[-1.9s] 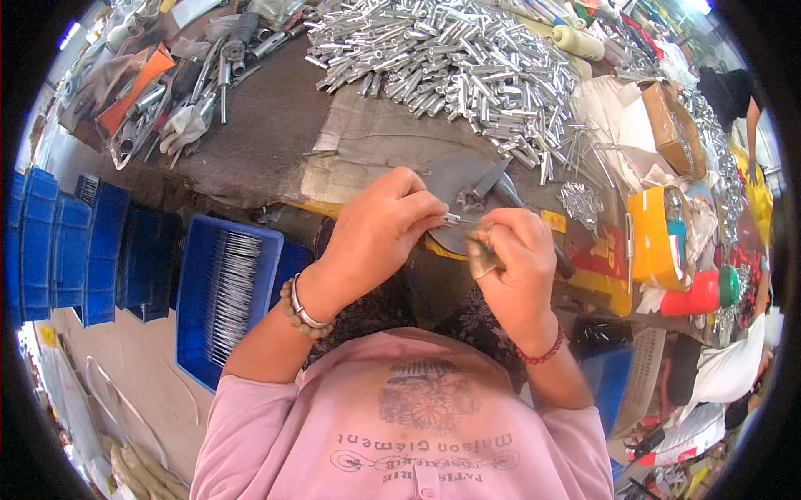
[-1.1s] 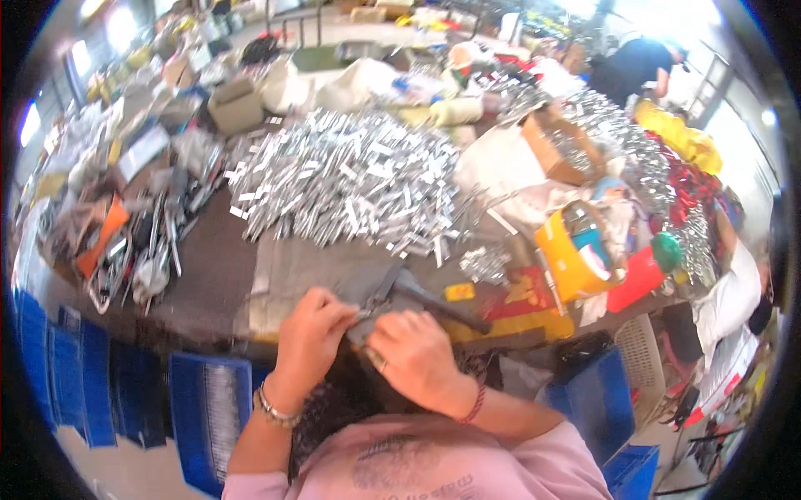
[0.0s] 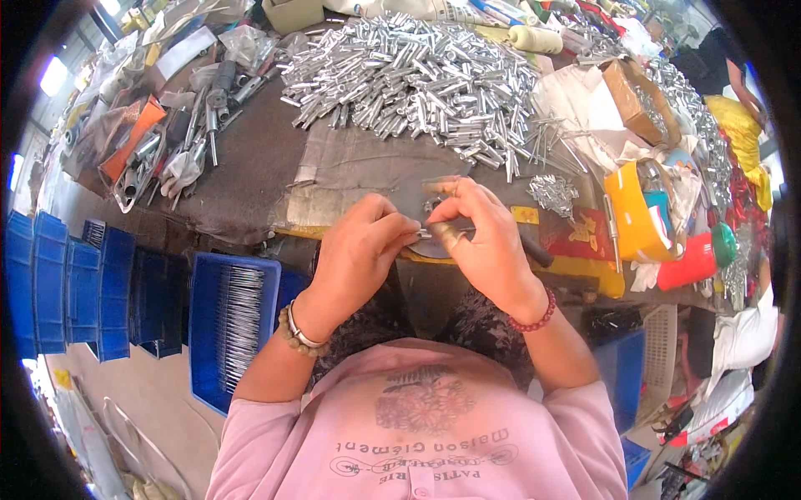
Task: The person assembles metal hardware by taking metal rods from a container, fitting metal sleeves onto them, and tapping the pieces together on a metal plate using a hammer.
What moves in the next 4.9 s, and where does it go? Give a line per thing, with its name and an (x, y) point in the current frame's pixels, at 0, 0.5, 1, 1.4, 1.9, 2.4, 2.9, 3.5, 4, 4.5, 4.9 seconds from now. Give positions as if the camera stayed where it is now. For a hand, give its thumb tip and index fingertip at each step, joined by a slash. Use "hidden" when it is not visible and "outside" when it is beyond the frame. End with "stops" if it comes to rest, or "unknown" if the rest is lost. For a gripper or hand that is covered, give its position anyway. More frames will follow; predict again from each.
dark metal hammer: (531, 247) (531, 247) (531, 247) (479, 201) (462, 229) (473, 219) (462, 198) stops
metal rod with fitted sleeve: (425, 232) (430, 233) (434, 233) (437, 234) (421, 232) (433, 230) (425, 248) (400, 261) (225, 325) hidden hidden
left hand: (405, 237)/(410, 227) (377, 232)/(388, 223) (372, 229)/(379, 221) (404, 238)/(405, 227) (403, 238)/(408, 227) (408, 237)/(408, 228) (403, 241)/(413, 223) (401, 269)/(382, 227) (234, 330)/(218, 324) (226, 368)/(228, 368) (198, 353)/(197, 354)
right hand: (440, 224)/(435, 194) (410, 234)/(409, 210) (406, 232)/(400, 215) (501, 224)/(498, 201) (497, 262)/(484, 242) (498, 254)/(492, 233) (455, 285)/(459, 268) (408, 323)/(401, 309) (423, 292)/(416, 280) (426, 293)/(419, 287) (422, 287)/(417, 284)

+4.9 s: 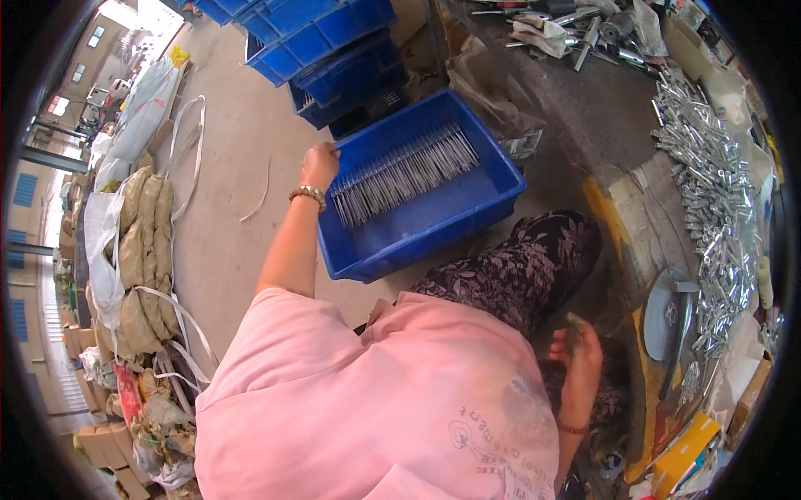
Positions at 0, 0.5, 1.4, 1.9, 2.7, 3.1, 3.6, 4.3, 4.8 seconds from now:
silver metal sleeve: hidden hidden (639, 204) (646, 228) (643, 306) stops
thin metal rod: hidden hidden hidden (715, 346) (649, 331) (652, 328) (649, 318) (642, 329) (645, 332)
left hand: (336, 152)/(333, 151) (621, 152)/(630, 139) (625, 195)/(645, 186) (636, 236)/(646, 223) (636, 300)/(646, 292) (635, 297)/(645, 291) (628, 287)/(639, 287) stops
right hand: (575, 327)/(568, 318) (569, 336)/(569, 317) (698, 372)/(707, 364) (707, 361)/(713, 353) (645, 357)/(650, 358) (650, 351)/(654, 351) (646, 343)/(648, 340) (661, 410)/(666, 409) (676, 402)/(685, 396)

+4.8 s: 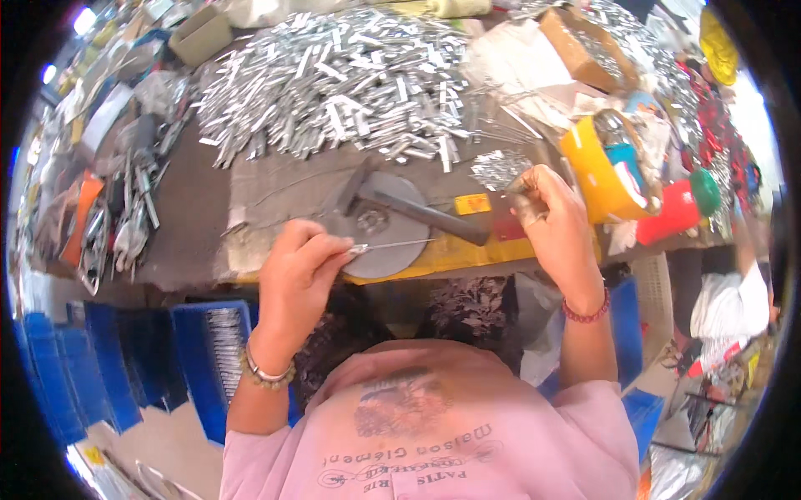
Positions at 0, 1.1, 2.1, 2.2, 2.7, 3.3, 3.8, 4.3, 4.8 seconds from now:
dark metal hammer: (407, 207) (407, 207) (429, 227) (432, 233) (401, 210) stops
silver metal sleeve: (358, 249) (359, 241) (362, 242) (363, 241) (362, 253) (358, 257) (232, 294) (216, 313) hidden
thin metal rod: (398, 244) hidden (398, 238) (393, 238) (388, 258) (382, 297) (273, 323) hidden hidden
left hand: (343, 256)/(343, 245) (350, 252)/(350, 241) (351, 251)/(350, 237) (351, 250)/(350, 236) (351, 260)/(348, 249) (351, 278)/(330, 237) (247, 307)/(220, 291) (221, 313)/(212, 315) (213, 309)/(211, 312)
right hand: (520, 198)/(518, 185) (375, 245)/(356, 226) (466, 273)/(442, 248) (464, 279)/(435, 246) (435, 253)/(423, 241) (393, 326)/(384, 316) (425, 257)/(417, 237) (431, 247)/(421, 235) (431, 252)/(423, 244)

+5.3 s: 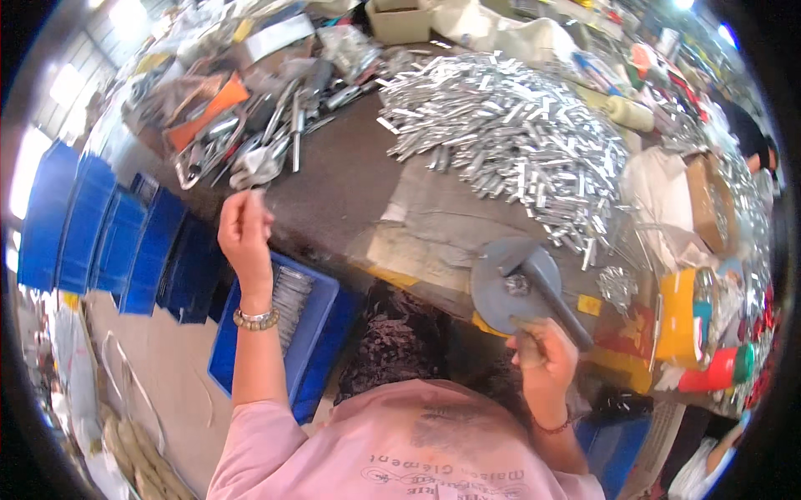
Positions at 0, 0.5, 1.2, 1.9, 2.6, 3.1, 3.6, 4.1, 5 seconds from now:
silver metal sleeve: hidden (435, 153) (409, 202) (479, 286) (485, 300) (488, 292) (493, 297) (493, 296) (487, 292)
left hand: (255, 197)/(262, 197) (438, 165)/(428, 152) (420, 212)/(412, 200) (472, 291)/(477, 278) (485, 296)/(497, 278) (489, 298)/(492, 284) (479, 300)/(485, 287) stops
right hand: (520, 334)/(517, 326) (507, 332)/(507, 322) (576, 324)/(580, 309) (631, 269)/(630, 262) (536, 330)/(538, 322) (534, 328)/(536, 324) (534, 324)/(536, 325) (533, 314)/(532, 312) (628, 319)/(631, 310)

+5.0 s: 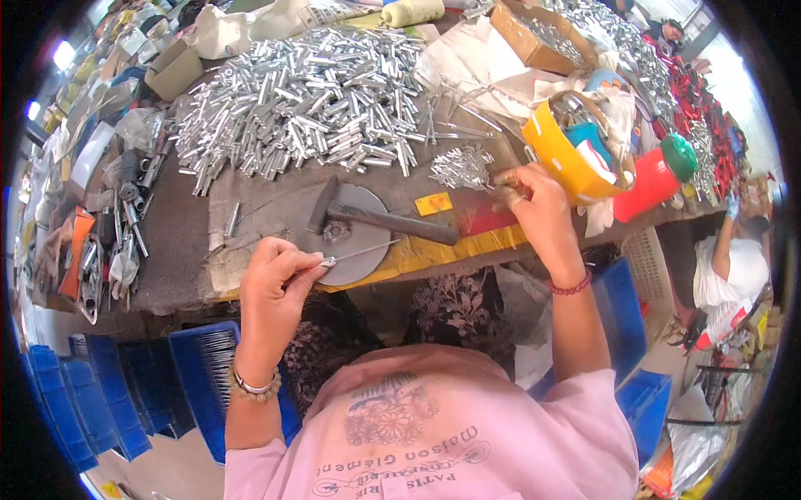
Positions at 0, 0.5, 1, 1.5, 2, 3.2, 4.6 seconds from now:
silver metal sleeve: (327, 261) (345, 264) (342, 252) (339, 251) (338, 260) (340, 267) (227, 315)
thin metal rod: (365, 250) (377, 257) hidden hidden hidden (370, 270) (265, 343)
left hand: (318, 271)/(315, 262) (340, 274)/(335, 266) (341, 269)/(331, 262) (337, 267)/(330, 266) (330, 268)/(325, 263) (331, 276)/(329, 264) (239, 329)/(215, 313)
right hand: (509, 194)/(507, 185) (466, 213)/(469, 205) (361, 255)/(342, 240) (351, 260)/(324, 246) (406, 233)/(391, 205) (396, 280)/(399, 271) (378, 277)/(373, 253)

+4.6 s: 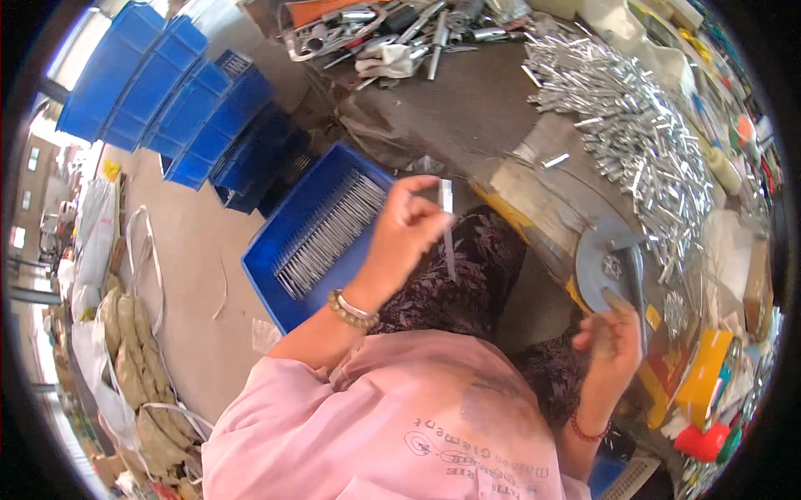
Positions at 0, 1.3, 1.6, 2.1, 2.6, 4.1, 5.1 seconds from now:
silver metal sleeve: (556, 160) (556, 160) (552, 156) (578, 216) (588, 257) (584, 262) (590, 273)
left hand: (445, 218)/(434, 181) (392, 101)/(394, 100) (533, 159)/(544, 134) (569, 212)/(574, 195) (576, 255)/(581, 244) (572, 264)/(581, 251) (571, 270)/(582, 260)
right hand: (594, 316)/(603, 297) (588, 318)/(593, 305) (580, 333)/(590, 320) (687, 285)/(686, 271) (685, 290)/(683, 282) (609, 308)/(617, 303) (614, 303)/(612, 305)

